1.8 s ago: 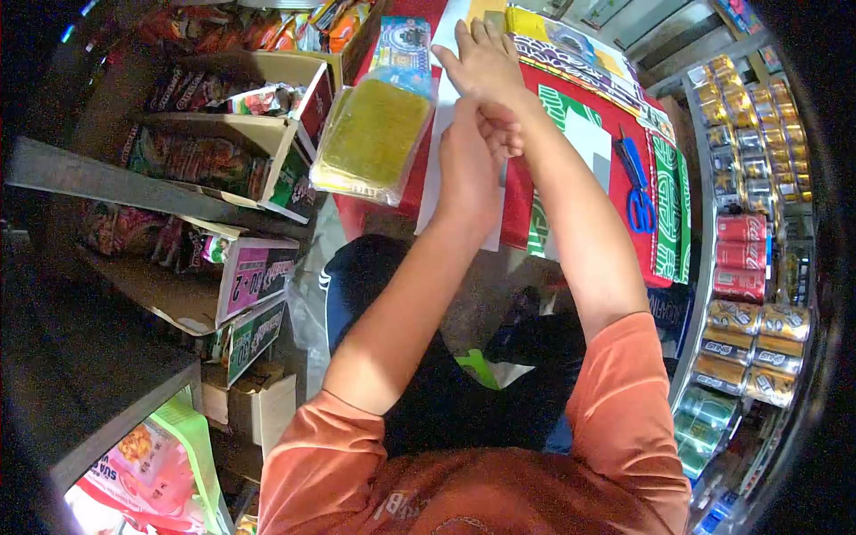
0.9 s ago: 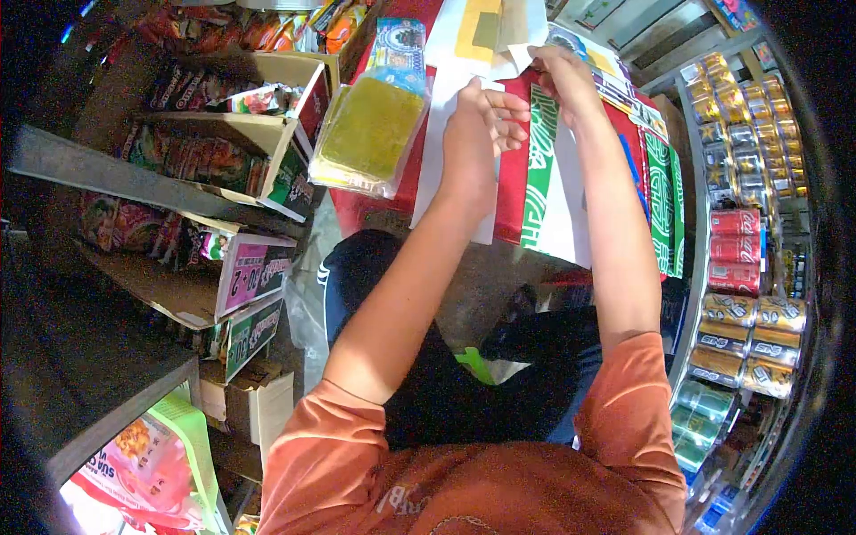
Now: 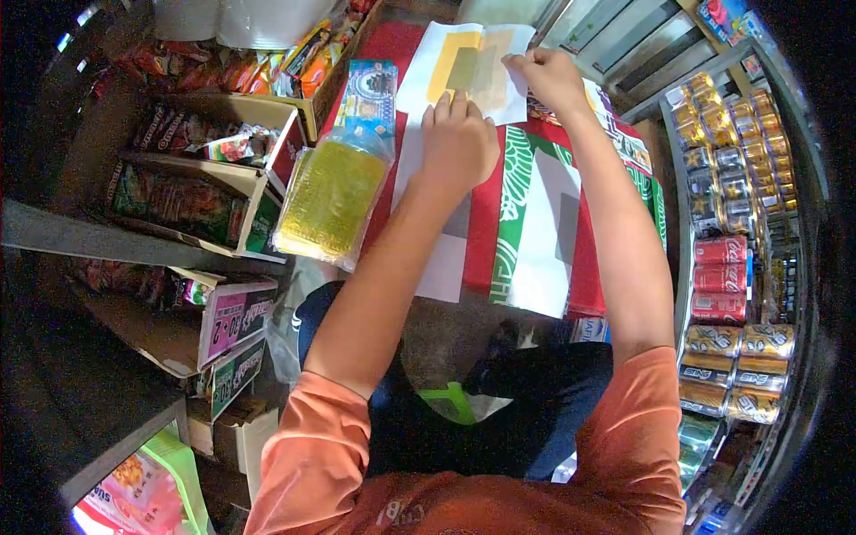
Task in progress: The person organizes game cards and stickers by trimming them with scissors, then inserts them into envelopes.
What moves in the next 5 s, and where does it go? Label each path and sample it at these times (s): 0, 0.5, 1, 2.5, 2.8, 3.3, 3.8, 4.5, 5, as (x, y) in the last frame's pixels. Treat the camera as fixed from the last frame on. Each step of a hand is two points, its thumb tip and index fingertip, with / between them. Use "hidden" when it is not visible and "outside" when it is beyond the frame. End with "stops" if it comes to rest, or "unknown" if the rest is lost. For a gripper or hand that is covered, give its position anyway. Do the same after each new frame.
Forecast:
white paper sheet with orange and gold rectangle: (479, 70) (541, 72) (624, 256) (663, 294) (663, 300) (653, 311) (658, 313) (666, 339) (666, 346)
left hand: (488, 121)/(470, 105) (476, 124)/(462, 96) (555, 175)/(536, 155) (588, 206)/(590, 210) (580, 201)/(591, 207) (602, 232)/(609, 236) (614, 257)/(611, 251) (622, 254)/(619, 245) (626, 248)/(621, 238)
right hand: (508, 60)/(521, 75) (577, 68)/(580, 83) (632, 254)/(626, 266) (658, 270)/(651, 253) (666, 277)/(643, 240) (647, 246)/(629, 230) (655, 250)/(643, 235) (650, 262)/(647, 244) (645, 265)/(641, 246)

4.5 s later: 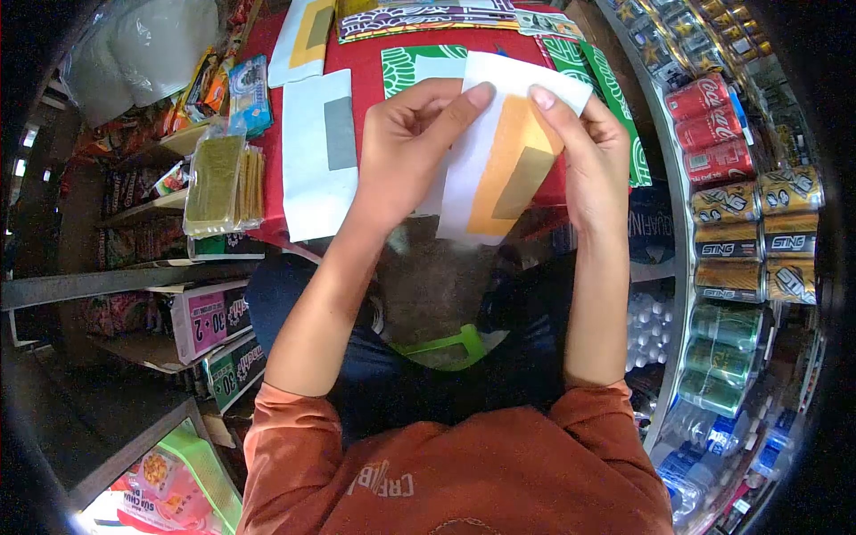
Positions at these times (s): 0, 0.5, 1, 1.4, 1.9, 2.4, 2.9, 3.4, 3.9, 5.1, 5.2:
white paper sheet with orange and gold rectangle: (506, 155) (503, 161) (500, 160) (500, 161) (486, 156) (524, 137) (518, 129) (525, 132) (535, 137) (509, 128) (507, 127)
left hand: (481, 100)/(485, 95) (475, 90)/(479, 85) (464, 79)/(471, 79) (467, 80)/(472, 81) (440, 69)/(449, 65) (492, 123)/(495, 123) (483, 116)/(486, 121) (492, 121)/(492, 126) (497, 131)/(500, 133) (476, 109)/(480, 113) (475, 106)/(479, 110)
right hand: (535, 97)/(532, 82) (528, 103)/(524, 87) (547, 95)/(539, 86) (568, 93)/(558, 81) (487, 141)/(485, 122) (538, 103)/(532, 93) (558, 91)/(542, 85) (591, 85)/(574, 78) (603, 85)/(587, 76) (553, 94)/(531, 95) (550, 95)/(530, 98)

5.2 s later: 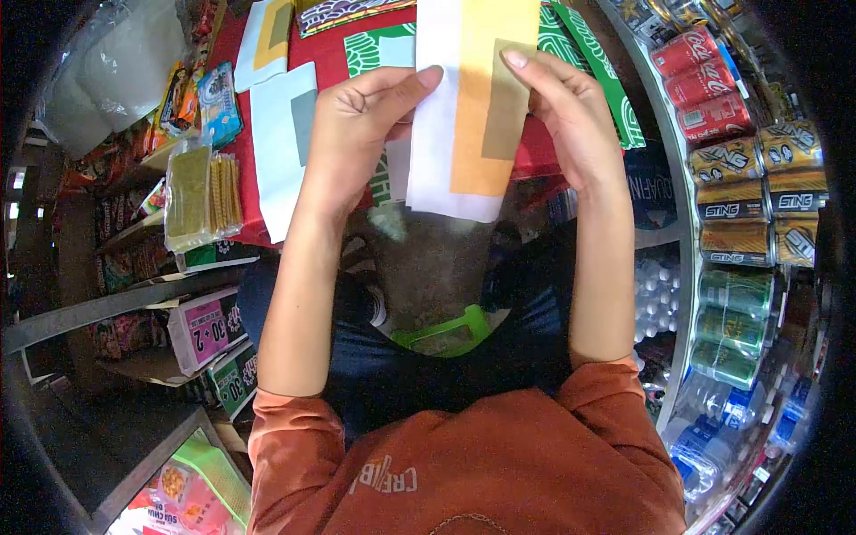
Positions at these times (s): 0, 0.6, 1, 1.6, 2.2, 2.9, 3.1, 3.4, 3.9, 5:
white paper sheet with orange and gold rectangle: (472, 96) (464, 88) (454, 88) (457, 87) (514, 141) (498, 171) (486, 165) (480, 198) (506, 266) (412, 100)
left hand: (432, 78)/(440, 82) (420, 73)/(429, 79) (409, 66)/(419, 73) (415, 70)/(422, 79) (485, 121)/(546, 43) (422, 163)/(414, 129) (384, 137)/(380, 107) (369, 156)/(363, 132) (396, 233)/(397, 211) (403, 115)/(389, 76)
right hand: (514, 55)/(495, 62) (500, 69)/(488, 74) (482, 83)/(470, 82) (505, 60)/(491, 73) (533, 122)/(538, 98) (652, 199)/(651, 164) (666, 199)/(667, 169) (679, 204)/(675, 179) (613, 265)/(623, 180) (431, 72)/(436, 64)

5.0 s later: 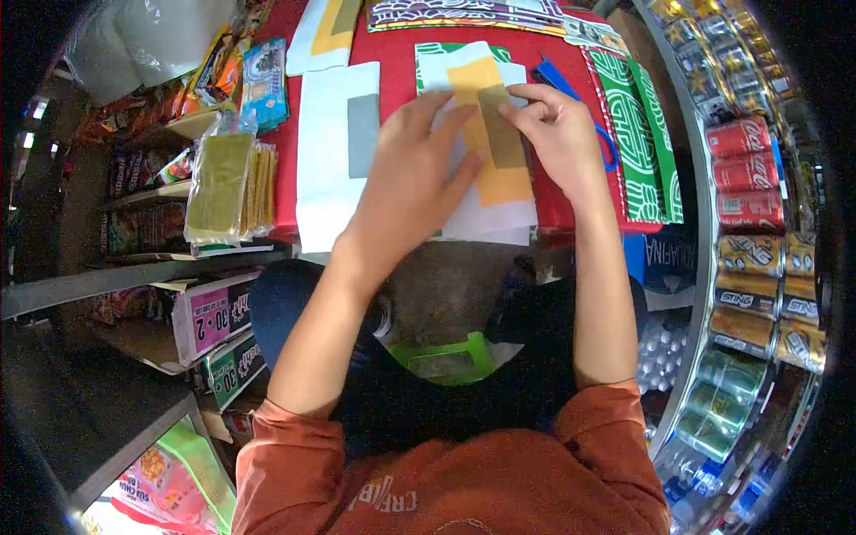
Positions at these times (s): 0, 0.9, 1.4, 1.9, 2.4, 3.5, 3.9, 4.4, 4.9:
white paper sheet with orange and gold rectangle: (484, 136) (480, 146) stops
left hand: (477, 154)/(471, 108) (485, 171)/(476, 119) (482, 170)/(475, 117) (480, 172)/(474, 120) (473, 161)/(468, 109) (478, 167)/(468, 116) stops
right hand: (506, 109)/(510, 100) (502, 125)/(523, 86) (494, 138)/(511, 89) (497, 158)/(516, 90) (499, 254)/(486, 136) (487, 246)/(485, 129) (495, 245)/(493, 127) (510, 247)/(501, 127) (512, 243)/(506, 124)

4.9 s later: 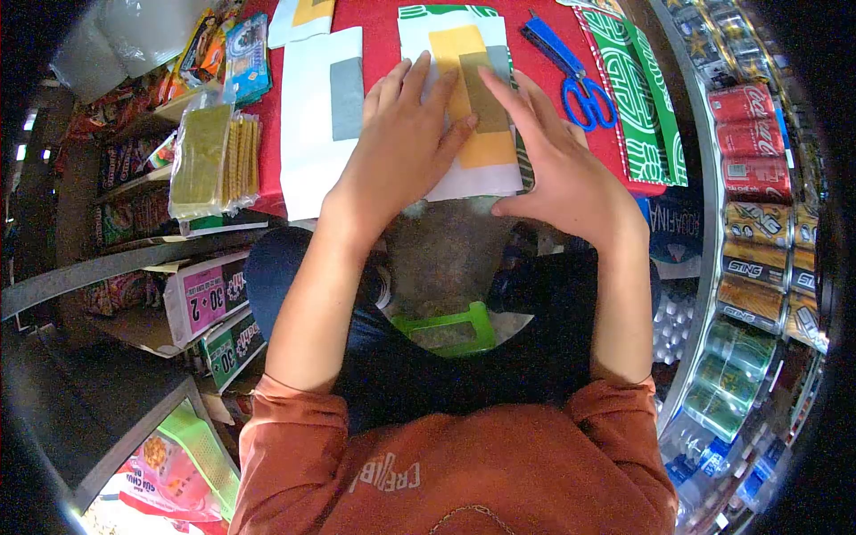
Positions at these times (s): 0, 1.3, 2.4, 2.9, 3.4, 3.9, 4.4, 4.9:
left hand: (469, 122)/(447, 72) (472, 124)/(459, 71) (467, 126)/(461, 70) (468, 127)/(459, 74) (472, 128)/(460, 77) (478, 125)/(457, 70) (477, 126)/(456, 75) (474, 121)/(463, 79)
right hand: (507, 200)/(492, 73) (492, 211)/(494, 88) (480, 129)/(507, 65) (474, 122)/(488, 63) (490, 94)/(455, 66) (460, 62)/(469, 26) (478, 52)/(480, 18) (494, 115)/(494, 68)

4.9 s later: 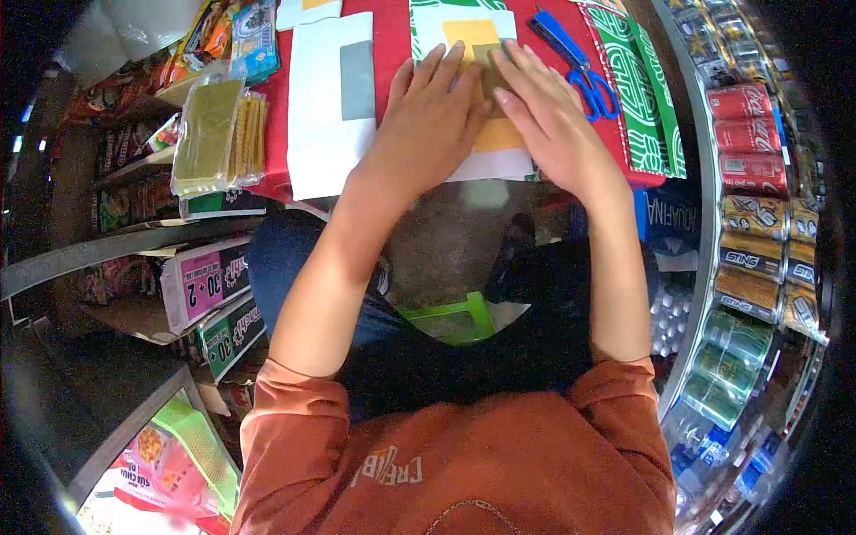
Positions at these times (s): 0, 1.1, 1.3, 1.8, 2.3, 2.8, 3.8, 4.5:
clear plastic pack of gold sheets: (209, 131) (209, 131) (209, 131) (209, 131) (209, 131) (209, 131) (254, 89) (269, 109)
left hand: (484, 105)/(474, 65) (484, 109)/(476, 66) (485, 110)/(476, 67) (487, 109)/(476, 74) (478, 101)/(474, 57) (462, 74)/(454, 37) (151, 73)/(170, 61) (195, 107)/(188, 92)
right hand: (504, 100)/(504, 56) (519, 221)/(519, 163) (523, 241)/(522, 184) (531, 128)/(535, 78) (491, 193)/(497, 91) (477, 168)/(497, 75) (244, 47)/(298, 27) (248, 53)/(300, 31)

